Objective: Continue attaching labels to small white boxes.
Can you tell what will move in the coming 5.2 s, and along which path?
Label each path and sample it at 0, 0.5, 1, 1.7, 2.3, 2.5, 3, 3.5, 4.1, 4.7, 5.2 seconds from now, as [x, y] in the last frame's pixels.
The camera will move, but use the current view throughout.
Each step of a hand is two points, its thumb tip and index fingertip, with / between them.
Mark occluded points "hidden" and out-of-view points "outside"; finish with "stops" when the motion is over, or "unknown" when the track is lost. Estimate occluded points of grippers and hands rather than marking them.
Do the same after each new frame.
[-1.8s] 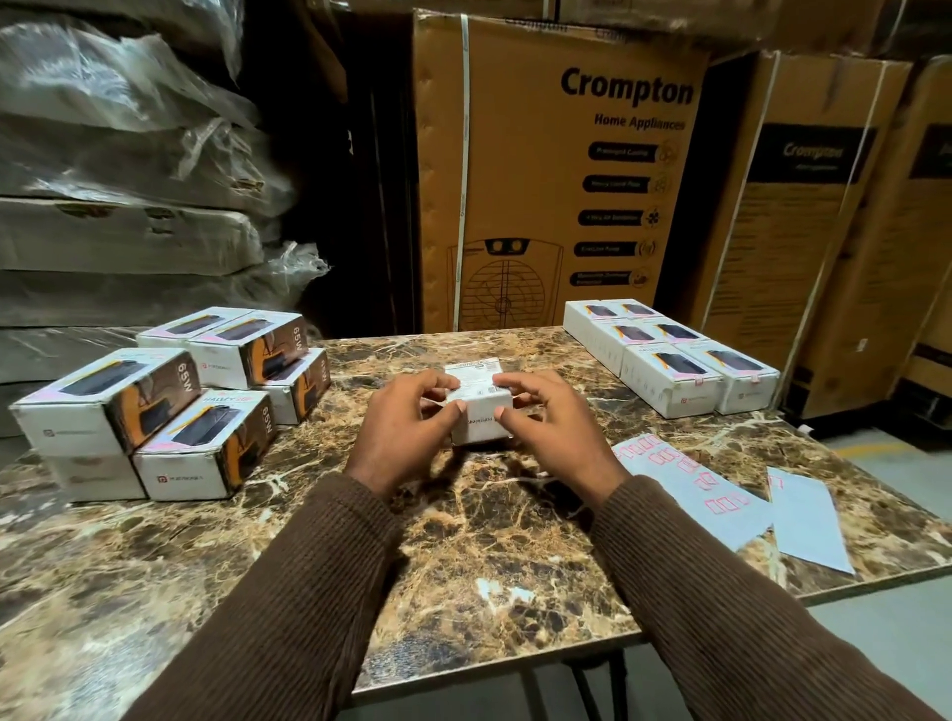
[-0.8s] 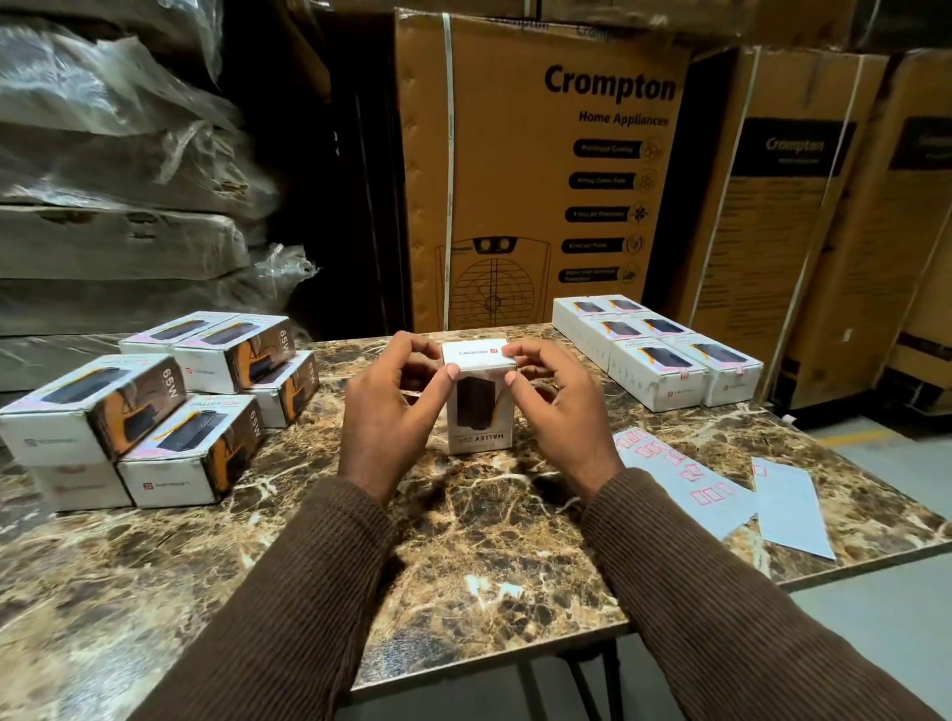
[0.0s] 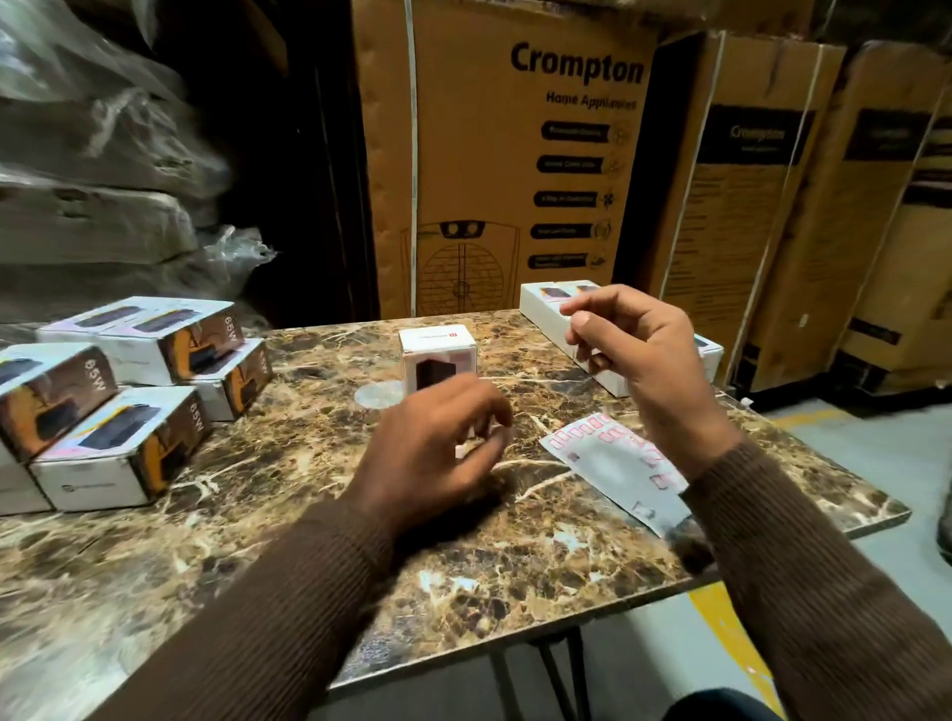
small white power bank box: [439, 369] [439, 369] [439, 369] [439, 369] [439, 369] [439, 369] [439, 369] [433, 388] stops
small red-bordered label: hidden hidden [650, 459] [648, 465] [650, 454] [651, 434] [516, 357] [441, 341] [430, 344] stops
left hand: [504, 429]/[502, 421] [579, 516]/[593, 464] [581, 511]/[586, 469] [578, 514]/[583, 468] [576, 509]/[580, 466] [572, 504]/[576, 462] [424, 355]/[411, 322] [421, 361]/[417, 336] [425, 362]/[396, 316] stops
right hand: [581, 321]/[567, 315] [655, 417]/[627, 411] [673, 432]/[655, 429] [641, 470]/[643, 469] [657, 433]/[660, 443] [651, 424]/[653, 433] [529, 363]/[523, 373] [442, 339]/[447, 340] [432, 343]/[435, 328] [440, 337]/[440, 331] [446, 352]/[440, 346]

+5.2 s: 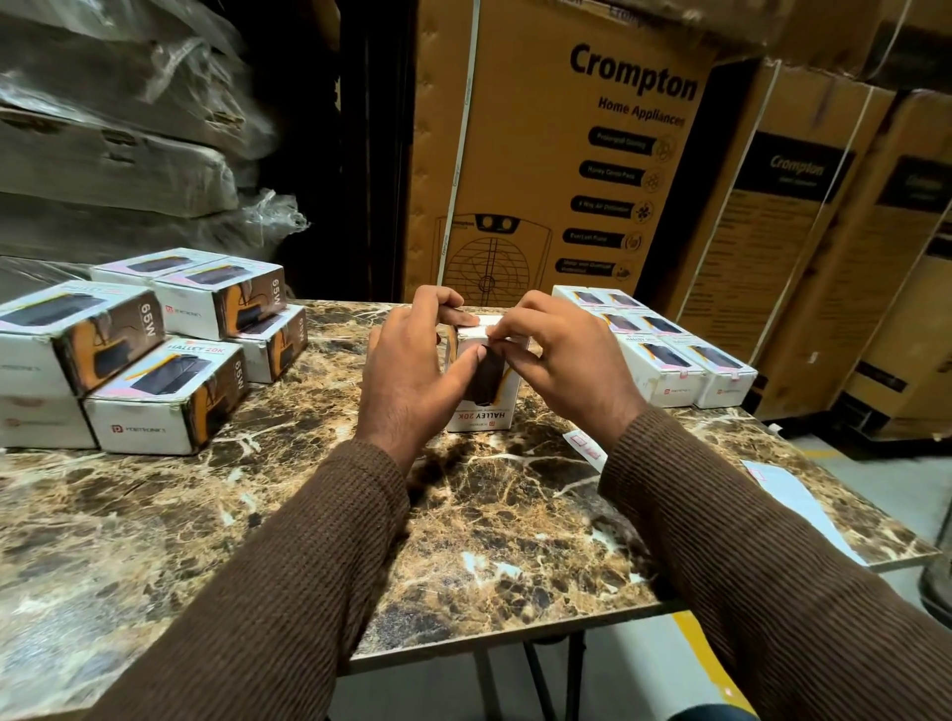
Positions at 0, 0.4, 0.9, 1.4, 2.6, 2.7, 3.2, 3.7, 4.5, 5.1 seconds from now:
small white power bank box: [483, 375] [483, 375] [483, 375] [483, 377] [486, 373] [486, 384] [472, 403] [457, 392] [465, 374] [531, 340]
small red-bordered label: [488, 337] [486, 338] [488, 338] [488, 341] hidden hidden hidden hidden [469, 375] [549, 340]
left hand: [482, 349]/[458, 306] [482, 349]/[457, 307] [484, 349]/[458, 306] [480, 353]/[457, 307] [454, 341]/[446, 346] [452, 347]/[443, 357] [444, 320]/[451, 337] [459, 337]/[468, 348] [444, 360]/[436, 360] [536, 348]/[528, 333]
right hand: [501, 342]/[495, 335] [496, 331]/[497, 327] [494, 333]/[495, 323] [498, 339]/[496, 333] [519, 342]/[516, 327] [515, 348]/[512, 333] [481, 377]/[491, 384] [474, 405]/[470, 390] [500, 367]/[499, 347] [570, 336]/[556, 331]

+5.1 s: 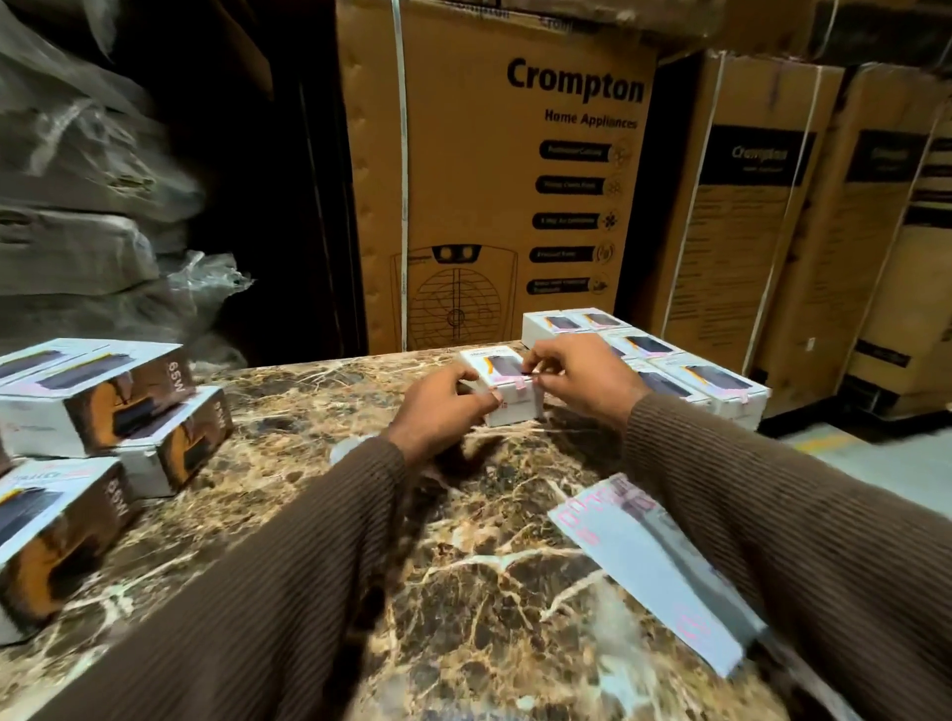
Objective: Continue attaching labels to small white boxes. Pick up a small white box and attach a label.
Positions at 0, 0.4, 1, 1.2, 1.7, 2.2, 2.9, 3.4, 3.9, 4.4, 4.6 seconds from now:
small white power bank box: [501, 384] [511, 342] [521, 340] stops
small white power bank box: hidden hidden hidden hidden outside outside [69, 494] [403, 512] [404, 496] [408, 463] [409, 467]
small red-bordered label: [519, 385] [524, 341] [535, 340] [531, 339] hidden hidden hidden hidden hidden hidden hidden
left hand: [504, 399]/[492, 381] [512, 363]/[503, 340] [518, 372]/[507, 337] [501, 365]/[491, 339] [290, 434]/[288, 395] outside [6, 486]/[17, 433] [364, 482]/[347, 454] [372, 465]/[363, 429] [361, 482]/[339, 466] [361, 472]/[332, 467]
right hand: [543, 376]/[526, 373] [570, 330]/[531, 323] [569, 328]/[538, 322] [544, 321]/[516, 318] [314, 386]/[296, 385] outside [144, 475]/[106, 468] [448, 466]/[440, 469] [437, 461]/[444, 450] [454, 468]/[455, 465] [456, 459]/[460, 457]

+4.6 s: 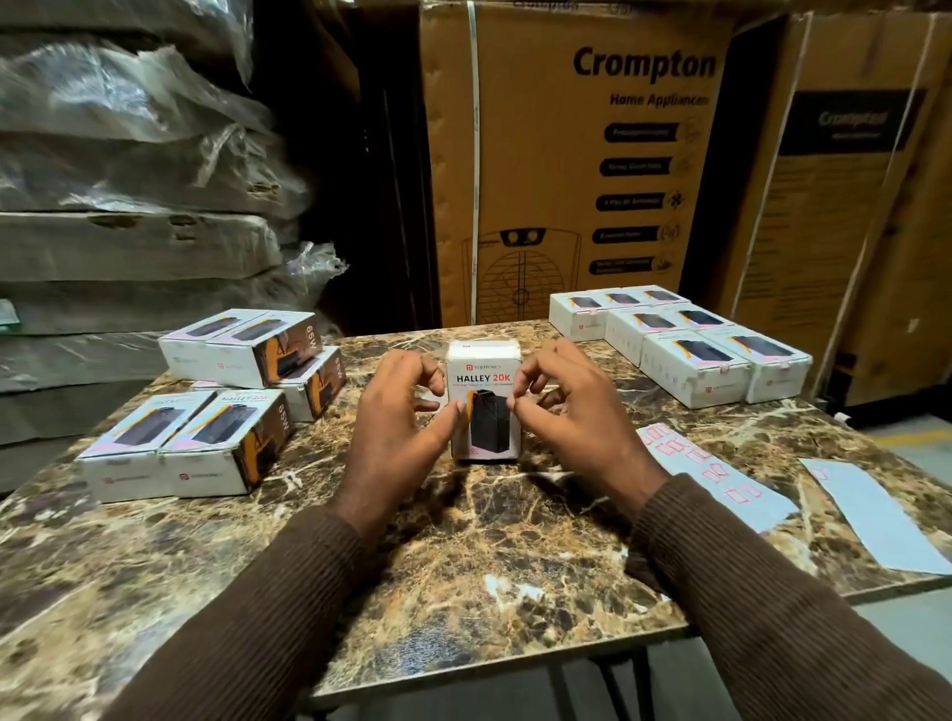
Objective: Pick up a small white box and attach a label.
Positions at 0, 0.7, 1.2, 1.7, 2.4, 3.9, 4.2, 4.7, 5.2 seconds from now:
left hand: [451, 400]/[432, 394] [458, 376]/[459, 358] [493, 396]/[487, 361] [459, 387]/[463, 366] [458, 387]/[454, 362] [651, 501]/[631, 491] [651, 508]/[632, 491] stops
right hand: [520, 395]/[523, 392] [529, 355]/[511, 357] [525, 364]/[506, 345] [518, 374]/[516, 363] [518, 372]/[521, 351] [687, 480]/[675, 473] [686, 476]/[681, 479] [693, 471]/[682, 471] [700, 461]/[698, 462]

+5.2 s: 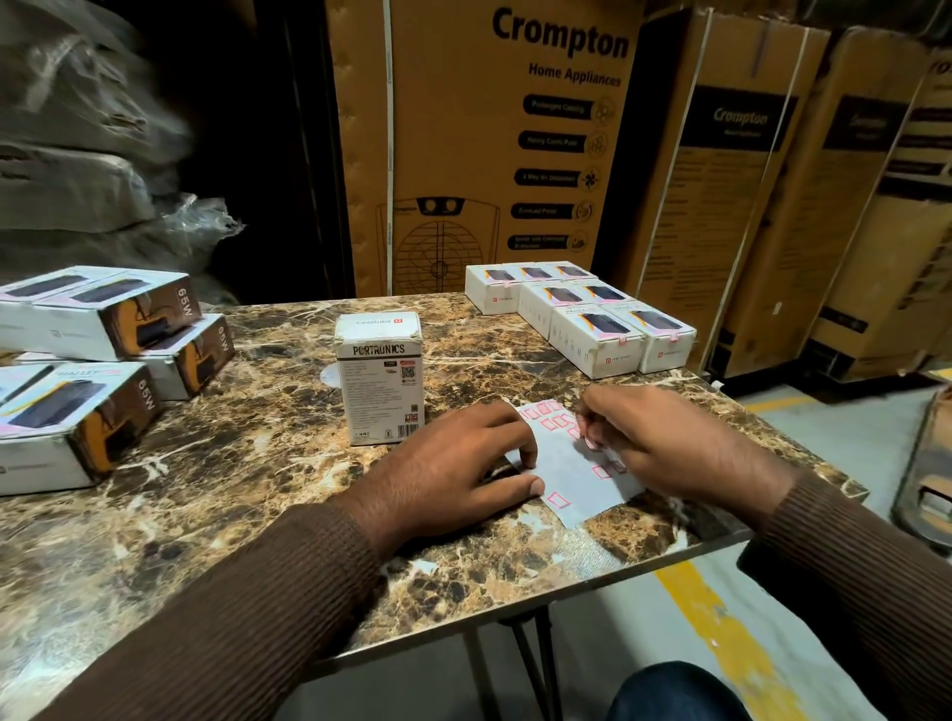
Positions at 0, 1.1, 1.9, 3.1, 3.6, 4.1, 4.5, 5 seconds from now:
small red-bordered label: [585, 424] [407, 324] [380, 325] [381, 332] stops
left hand: [547, 476]/[531, 458] [366, 323]/[354, 322] [367, 349]/[368, 327] [380, 344]/[365, 326] [379, 346]/[357, 297] [379, 344]/[354, 295] [376, 351]/[356, 295] [371, 359]/[361, 300]
right hand: [596, 428]/[593, 429] [417, 322]/[416, 334] [388, 321]/[392, 328] [393, 331]/[390, 320] [397, 334]/[391, 328] [394, 333]/[388, 328] [390, 336]/[381, 326] [387, 337]/[380, 331]

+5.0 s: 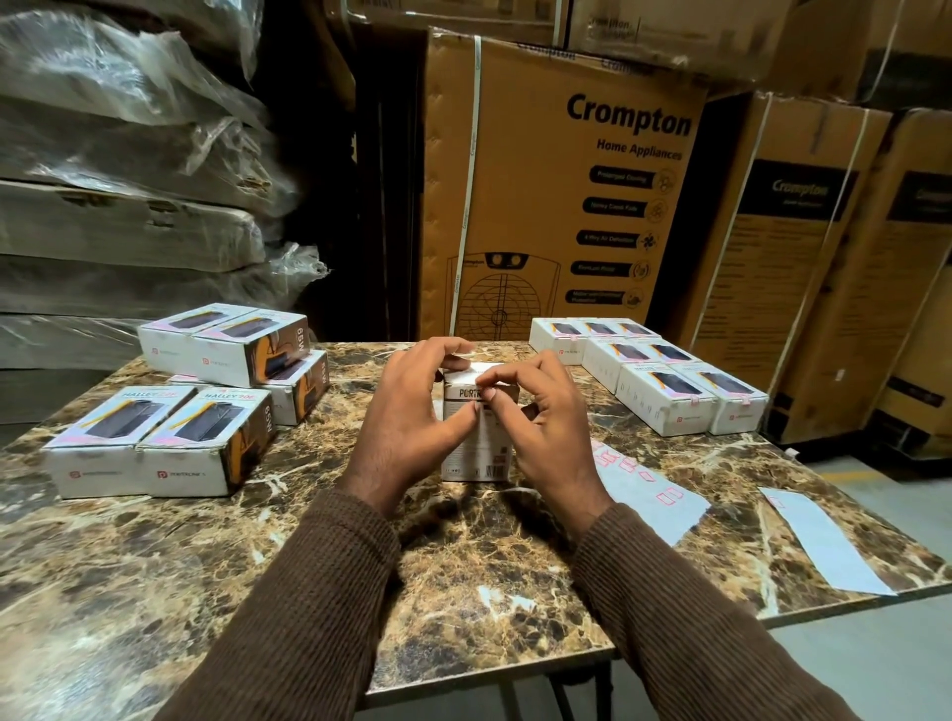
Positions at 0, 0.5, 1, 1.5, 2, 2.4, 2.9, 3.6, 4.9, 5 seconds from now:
small white power bank box: [474, 425] [479, 424] [476, 414] [478, 393] [473, 416] [476, 393] [487, 406] stops
small red-bordered label: [482, 385] [486, 383] [484, 374] [487, 345] hidden hidden hidden hidden hidden hidden
left hand: [473, 404]/[469, 351] [475, 405]/[470, 355] [463, 400]/[448, 354] [455, 412]/[447, 398] [454, 426]/[438, 398] [440, 389]/[430, 389] [463, 388]/[459, 363] [489, 396]/[489, 357] [620, 523]/[619, 505] [619, 522]/[620, 504]
right hand: [491, 385]/[485, 379] [499, 386]/[491, 377] [513, 391]/[509, 360] [503, 415]/[499, 398] [505, 430]/[502, 406] [505, 407]/[502, 387] [521, 390]/[517, 360] [634, 398]/[617, 387] [641, 517]/[646, 524] [646, 516]/[650, 523]

